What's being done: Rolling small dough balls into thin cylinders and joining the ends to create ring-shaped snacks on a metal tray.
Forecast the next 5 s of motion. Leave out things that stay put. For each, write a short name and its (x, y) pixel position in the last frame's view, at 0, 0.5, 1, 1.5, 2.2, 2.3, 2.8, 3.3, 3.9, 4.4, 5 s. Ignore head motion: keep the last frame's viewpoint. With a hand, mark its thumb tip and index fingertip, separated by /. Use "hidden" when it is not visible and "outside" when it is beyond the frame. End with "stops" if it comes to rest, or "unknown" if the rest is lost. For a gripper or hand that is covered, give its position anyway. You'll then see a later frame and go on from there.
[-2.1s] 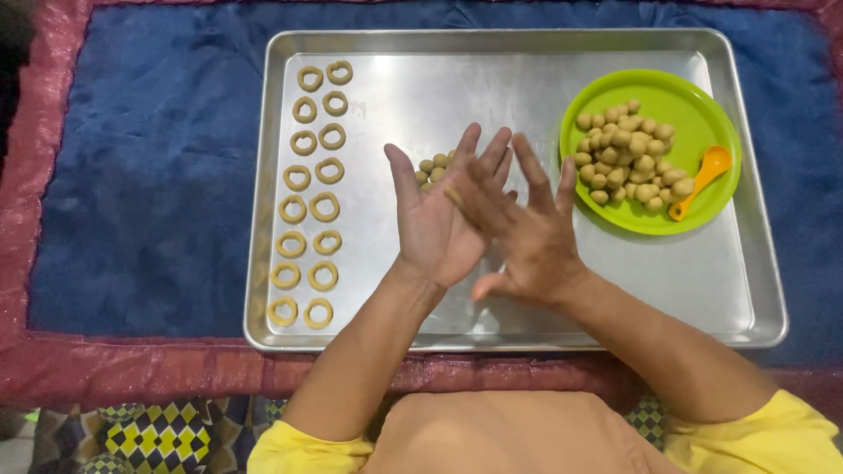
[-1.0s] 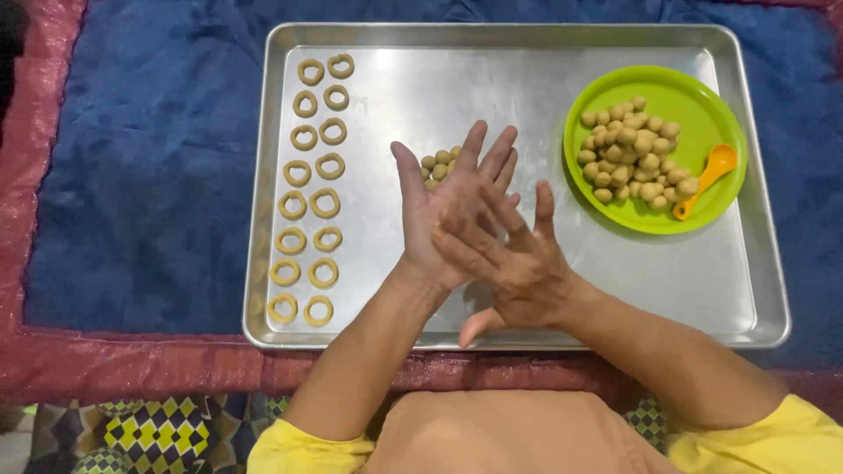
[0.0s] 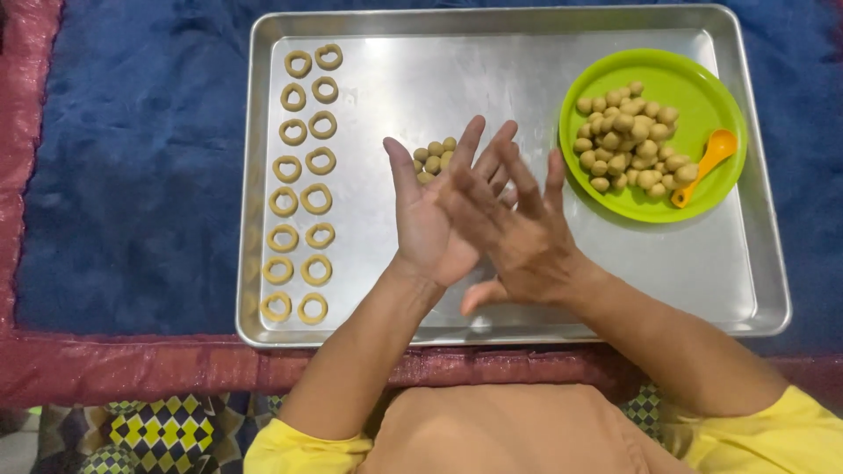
small tan dough piece: (439, 201) (442, 191) (439, 188) (468, 174) (374, 94) (368, 97) (373, 84) (360, 87) (356, 79) (402, 98) (450, 207)
left hand: (381, 149)/(486, 117) (380, 148)/(486, 119) (384, 144)/(489, 116) (412, 136)/(500, 115) (365, 74)/(367, 77) (355, 81)/(354, 89) (347, 69)/(338, 71) (334, 50)/(329, 59) (339, 57)/(336, 61) (409, 97)/(387, 75) (366, 125)/(464, 99)
right hand: (458, 312)/(437, 190) (460, 306)/(443, 184) (458, 307)/(439, 193) (457, 186)/(458, 166) (400, 124)/(386, 109) (400, 113)/(386, 103) (393, 70)/(414, 70) (374, 51)/(369, 50) (369, 54)/(363, 36) (407, 80)/(405, 73) (455, 211)/(441, 197)

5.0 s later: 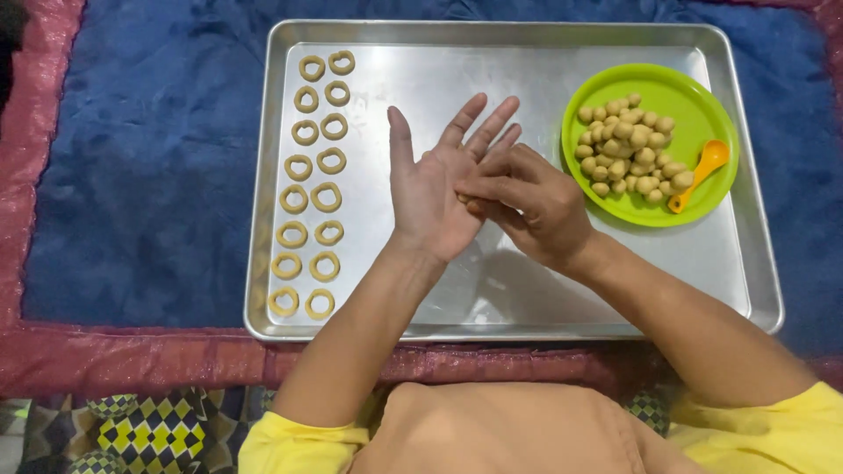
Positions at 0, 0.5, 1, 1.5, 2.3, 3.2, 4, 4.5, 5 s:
small tan dough piece: (465, 199) (466, 201) (472, 212) (463, 210) (450, 207) (442, 207) (435, 210) (444, 200) (452, 188)
left hand: (388, 116)/(481, 98) (416, 129)/(510, 116) (427, 131)/(519, 121) (394, 138)/(498, 106) (379, 146)/(485, 106) (381, 150)/(484, 110) (379, 148)/(480, 112) stops
right hand: (470, 202)/(458, 187) (485, 217)/(463, 179) (482, 214)/(481, 202) (477, 299)/(461, 186) (462, 320)/(440, 218) (455, 317)/(438, 212) (449, 315)/(431, 208) (454, 306)/(443, 195) (453, 285)/(455, 175)

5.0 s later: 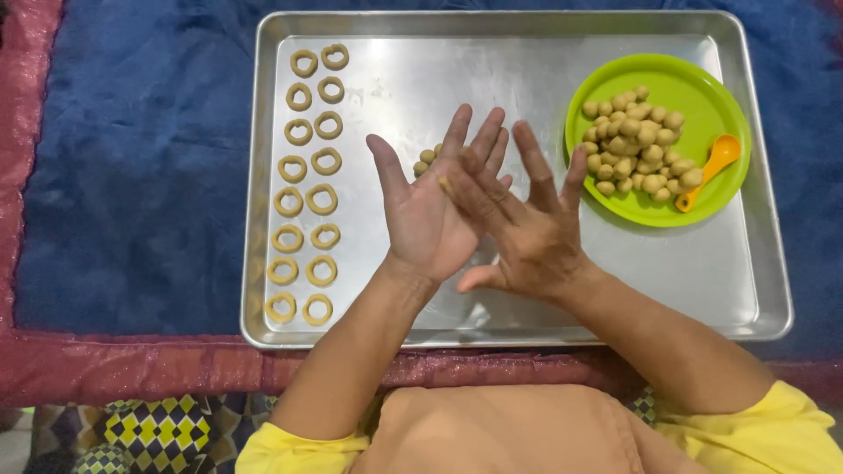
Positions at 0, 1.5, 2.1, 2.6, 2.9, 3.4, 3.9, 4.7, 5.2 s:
small tan dough piece: (445, 186) (456, 204) (469, 214) (437, 204) (440, 200) (474, 205) (495, 147) (357, 61) (354, 61)
left hand: (366, 145)/(472, 108) (370, 146)/(481, 111) (382, 142)/(491, 115) (373, 145)/(480, 112) (374, 142)/(480, 112) (393, 143)/(495, 108) (496, 143)/(499, 132) (334, 54)/(332, 59) (329, 47)/(326, 53)
right hand: (447, 287)/(447, 172) (467, 290)/(442, 173) (476, 286)/(455, 156) (447, 302)/(435, 186) (447, 300)/(435, 179) (456, 227)/(458, 177) (505, 121)/(494, 102) (371, 60)/(359, 56) (371, 41)/(386, 44)

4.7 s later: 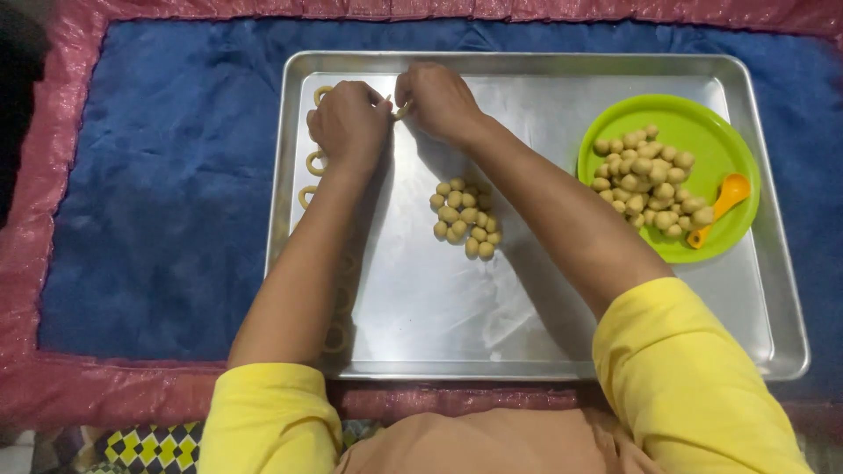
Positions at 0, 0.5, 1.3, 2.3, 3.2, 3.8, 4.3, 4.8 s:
small tan dough piece: (400, 112) (397, 112) hidden (534, 250) (539, 256) (529, 266) (535, 275) (539, 274)
left hand: (381, 105)/(378, 110) (377, 99)/(374, 104) (349, 101)/(355, 95) (502, 140)/(510, 119) (478, 165)/(481, 147) (483, 166)/(487, 150) stops
right hand: (413, 111)/(403, 107) (415, 95)/(427, 98) (386, 121)/(381, 107) (539, 247)/(532, 240) (552, 265)/(537, 250) (542, 271)/(526, 260) (543, 280)/(538, 276) (524, 256)/(516, 239)

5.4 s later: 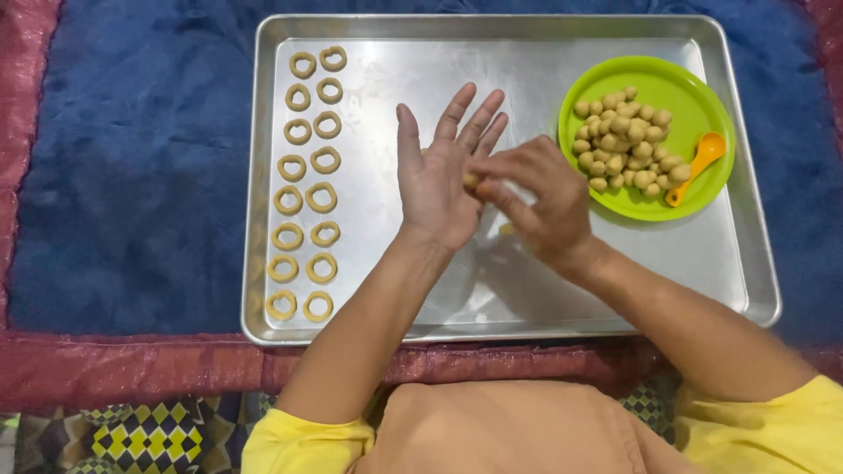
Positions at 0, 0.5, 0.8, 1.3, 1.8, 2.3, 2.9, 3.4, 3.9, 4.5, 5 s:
tan dough ball: (472, 180) (462, 168) (437, 168) (457, 177) (469, 171) (482, 165) (444, 203) (456, 181) (479, 173) (487, 157) (462, 164)
left hand: (399, 113)/(475, 83) (422, 109)/(479, 92) (397, 106)/(449, 82) (396, 109)/(479, 87) (377, 122)/(477, 83) (376, 121)/(472, 84) (379, 127)/(481, 85) (383, 129)/(480, 94) (379, 124)/(475, 99) (384, 123)/(485, 100) (386, 124)/(485, 93)
right hand: (476, 186)/(473, 170) (515, 221)/(481, 128) (508, 242)/(491, 228) (477, 240)/(461, 153) (465, 278)/(460, 166) (466, 246)/(480, 138) (452, 316)/(436, 210) (465, 293)/(452, 178) (474, 247)/(483, 139) (480, 236)/(484, 127) (462, 282)/(456, 167)

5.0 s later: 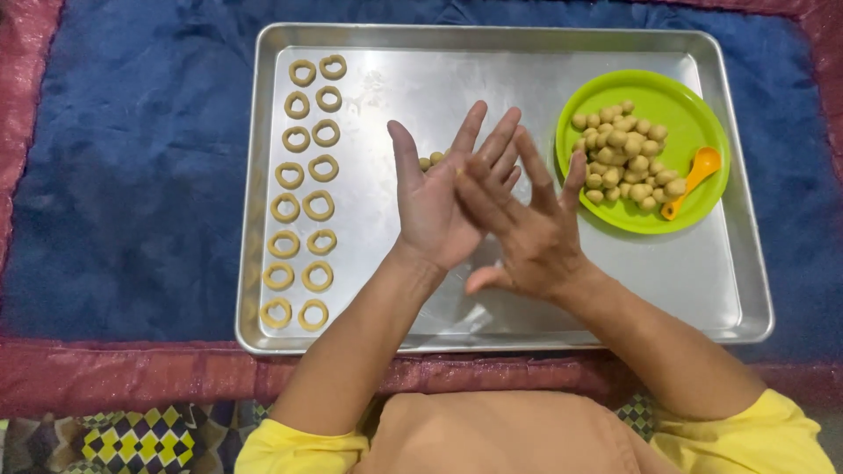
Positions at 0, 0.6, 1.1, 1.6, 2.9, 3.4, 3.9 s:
tan dough ball: (461, 172) (441, 203) hidden hidden (454, 171) hidden hidden
left hand: (386, 133)/(484, 102) (390, 132)/(488, 103) (392, 137)/(488, 111) (392, 140)/(486, 113) (385, 133)/(480, 113) (384, 133)/(487, 109) (393, 131)/(502, 110)
right hand: (461, 289)/(455, 175) (453, 311)/(436, 199) (459, 314)/(443, 201) (457, 308)/(442, 197) (465, 288)/(456, 164) (459, 294)/(445, 177) (474, 286)/(463, 162)

